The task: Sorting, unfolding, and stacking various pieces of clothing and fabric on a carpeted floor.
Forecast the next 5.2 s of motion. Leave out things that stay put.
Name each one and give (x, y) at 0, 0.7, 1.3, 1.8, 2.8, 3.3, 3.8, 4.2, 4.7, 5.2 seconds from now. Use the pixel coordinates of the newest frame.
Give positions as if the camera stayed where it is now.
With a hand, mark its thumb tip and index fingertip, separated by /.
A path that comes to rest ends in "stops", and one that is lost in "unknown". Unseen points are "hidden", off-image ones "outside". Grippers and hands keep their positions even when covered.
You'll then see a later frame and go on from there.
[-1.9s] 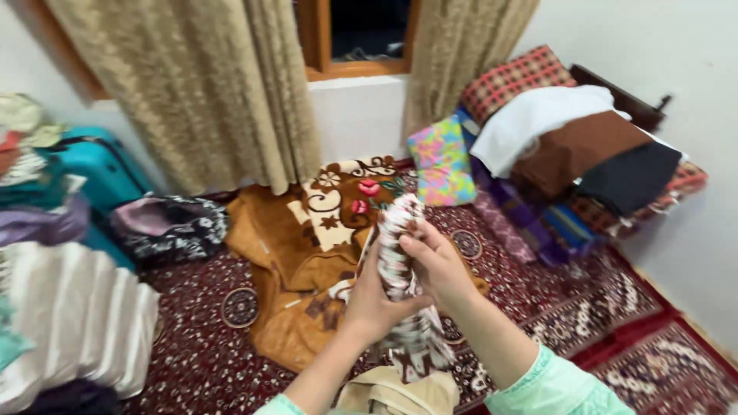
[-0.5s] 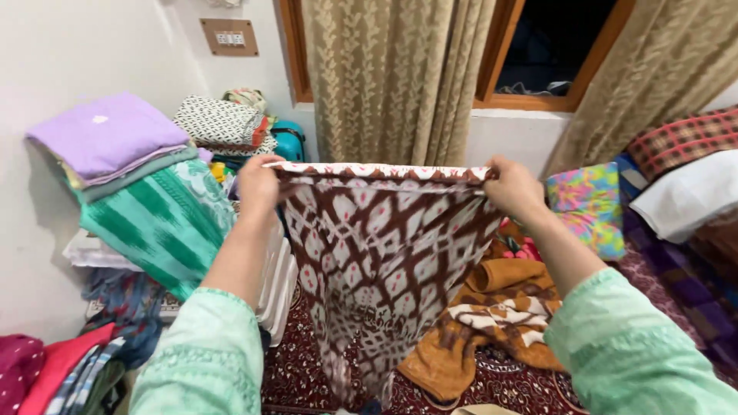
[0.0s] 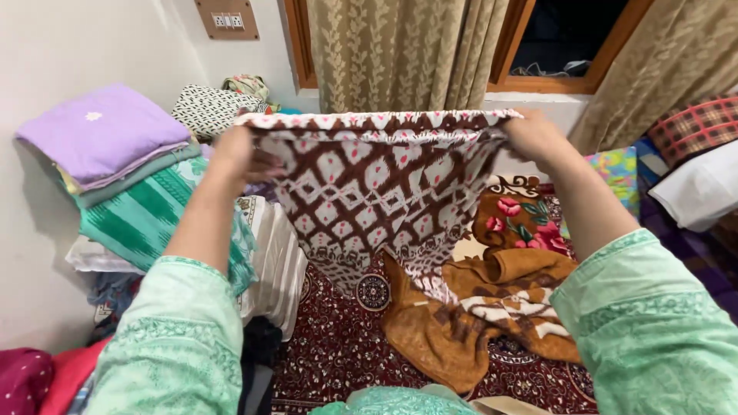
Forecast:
brown and white patterned trousers: (378, 196) (362, 223) (338, 186) (342, 190) (341, 197) (340, 194) (347, 203) (348, 213) (371, 262) (356, 273)
left hand: (244, 132)/(262, 133) (202, 175)/(196, 160) (99, 115)/(89, 100) (163, 117)/(183, 110) (219, 166)/(225, 134) (199, 160)/(206, 135) (204, 160)/(214, 136) (224, 171)/(229, 141) (267, 207)/(285, 204) (268, 207)/(281, 208)
right hand: (505, 122)/(500, 125) (531, 151)/(528, 143) (583, 90)/(578, 82) (514, 86)/(499, 80) (510, 129)/(491, 112) (515, 128)/(510, 121) unknown

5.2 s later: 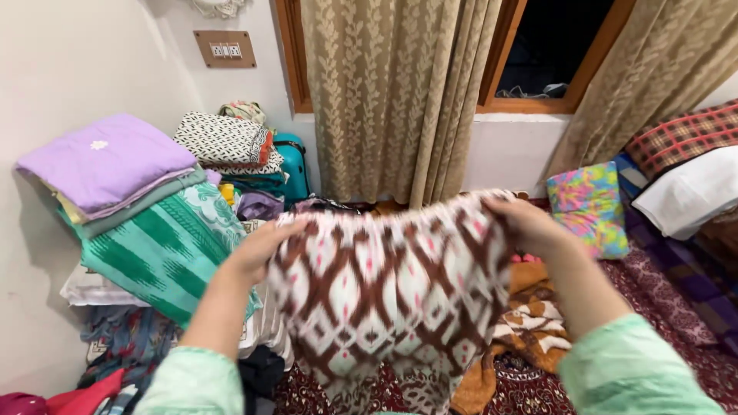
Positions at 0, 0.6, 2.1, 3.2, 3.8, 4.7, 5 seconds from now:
brown and white patterned trousers: (390, 294) (383, 226) (412, 204) (319, 314) (293, 307) (179, 389) (131, 388)
left hand: (302, 229)/(313, 230) (350, 221)/(340, 194) (324, 264)/(316, 266) (282, 275)/(292, 260) (253, 329)/(255, 307) outside outside
right hand: (491, 208)/(480, 212) (429, 150)/(415, 142) (501, 62)/(497, 45) (359, 267)/(347, 267) (324, 233)/(316, 241) (218, 255)/(212, 263) (201, 266)/(183, 275)

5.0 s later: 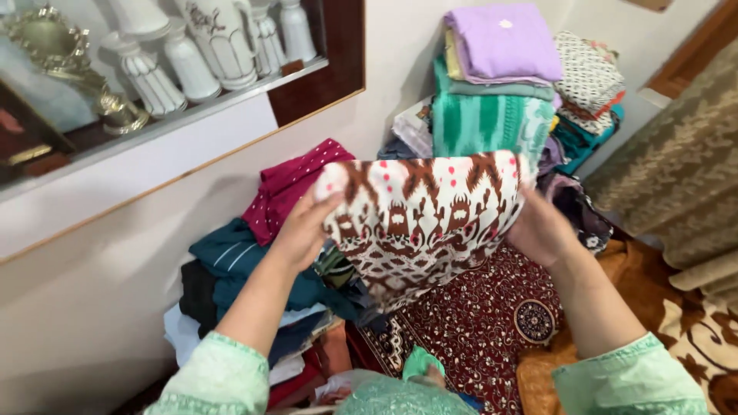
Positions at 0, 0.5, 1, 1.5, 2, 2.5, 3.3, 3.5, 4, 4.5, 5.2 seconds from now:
brown and white patterned trousers: (421, 225) (440, 218) (438, 206) (459, 65) (339, 179) (334, 202) (320, 185) (286, 186) (286, 227) (280, 233) (266, 198)
left hand: (341, 196)/(348, 178) (389, 193)/(386, 177) (381, 198)/(377, 180) outside (265, 161)/(262, 153) (305, 238)/(316, 238) (256, 200)/(256, 185) (187, 221)/(187, 212) (326, 255)/(301, 223) (300, 234)/(282, 229) (141, 255)/(144, 246)
right hand: (518, 187)/(496, 181) (527, 187)/(478, 177) (508, 176)/(490, 173) outside (344, 211)/(344, 221) (314, 243)/(315, 256) (404, 162)/(385, 161) (399, 147)/(388, 146) (378, 197)/(372, 201) (377, 193)/(372, 196) (438, 72)/(425, 63)

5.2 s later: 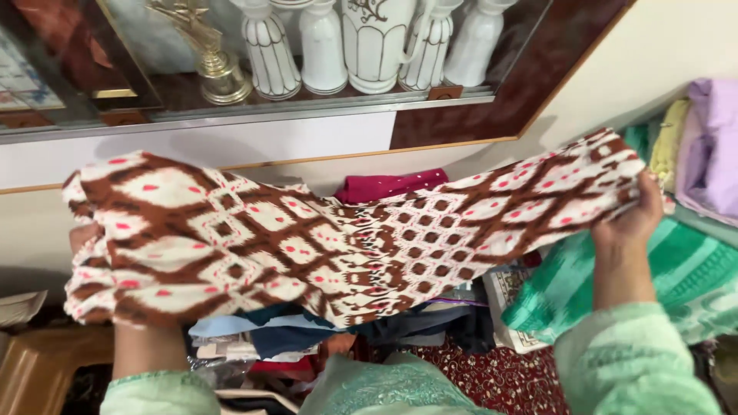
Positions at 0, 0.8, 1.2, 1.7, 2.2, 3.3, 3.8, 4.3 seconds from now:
brown and white patterned trousers: (352, 248) (294, 285) (299, 272) (298, 279) (303, 279) (295, 291) (292, 285) (304, 286)
left hand: (212, 252)/(219, 239) (121, 297)/(141, 270) (129, 275)/(144, 237) (145, 311)/(154, 274) (153, 311)/(163, 277) (134, 318)/(147, 284) (131, 308)/(148, 278) (145, 299)/(165, 264)
right hand: (638, 176)/(621, 154) (449, 240)/(458, 232) (460, 213)/(463, 212) (361, 255)/(367, 245) (357, 279)/(356, 260) (457, 242)/(465, 242) (451, 229)/(456, 223) (454, 220)/(445, 227)

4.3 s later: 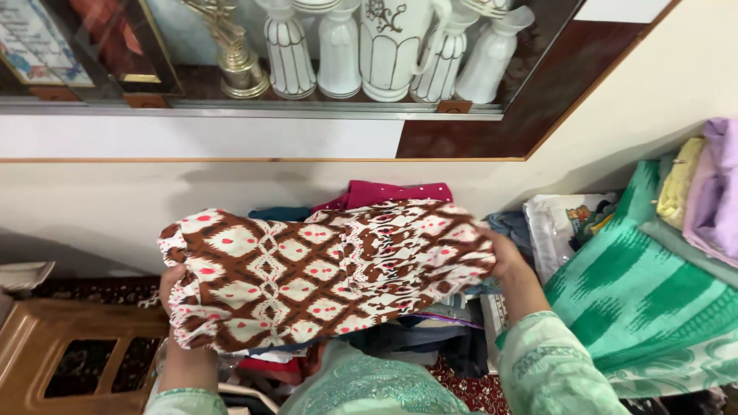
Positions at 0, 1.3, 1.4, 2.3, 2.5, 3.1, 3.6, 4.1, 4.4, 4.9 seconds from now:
brown and white patterned trousers: (325, 274) (340, 264) (348, 263) (366, 258) (376, 261) (422, 257) (391, 265) (405, 274) (488, 324) outside
left hand: (180, 265)/(200, 235) (245, 264)/(258, 243) (252, 258)/(267, 239) (315, 261)/(312, 241) (325, 253)/(313, 238) (382, 271)/(362, 252) (346, 261)/(361, 263) (387, 270)/(389, 262) (477, 301)/(480, 292) (635, 373)/(646, 402)
right hand: (477, 229)/(467, 235) (440, 252)/(452, 252) (447, 247)/(455, 244) (391, 262)/(397, 250) (437, 236)/(442, 232) (479, 245)/(485, 224) (415, 279)/(423, 253) (425, 276)/(416, 270) (548, 319)/(512, 305) outside

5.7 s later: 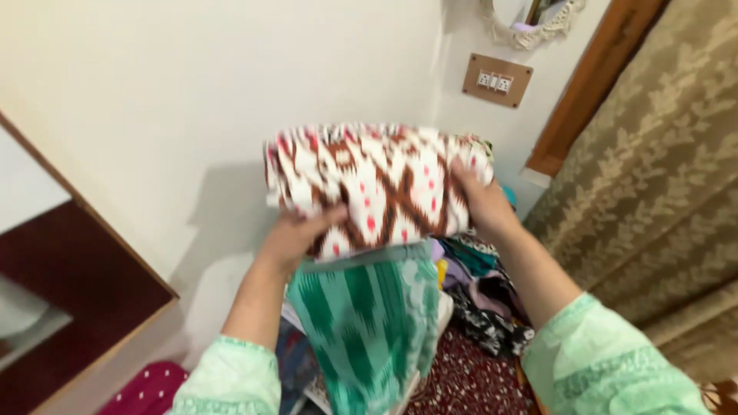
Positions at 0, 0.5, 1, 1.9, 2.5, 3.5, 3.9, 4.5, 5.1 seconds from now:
brown and white patterned trousers: (378, 190) (358, 175) (364, 185) hidden hidden hidden hidden hidden (37, 91)
left hand: (340, 216)/(340, 192) (342, 191)/(335, 179) (351, 178)/(310, 148) outside outside outside outside unknown
right hand: (457, 168)/(448, 175) (400, 164)/(404, 154) (414, 176)/(427, 162) outside outside outside outside unknown

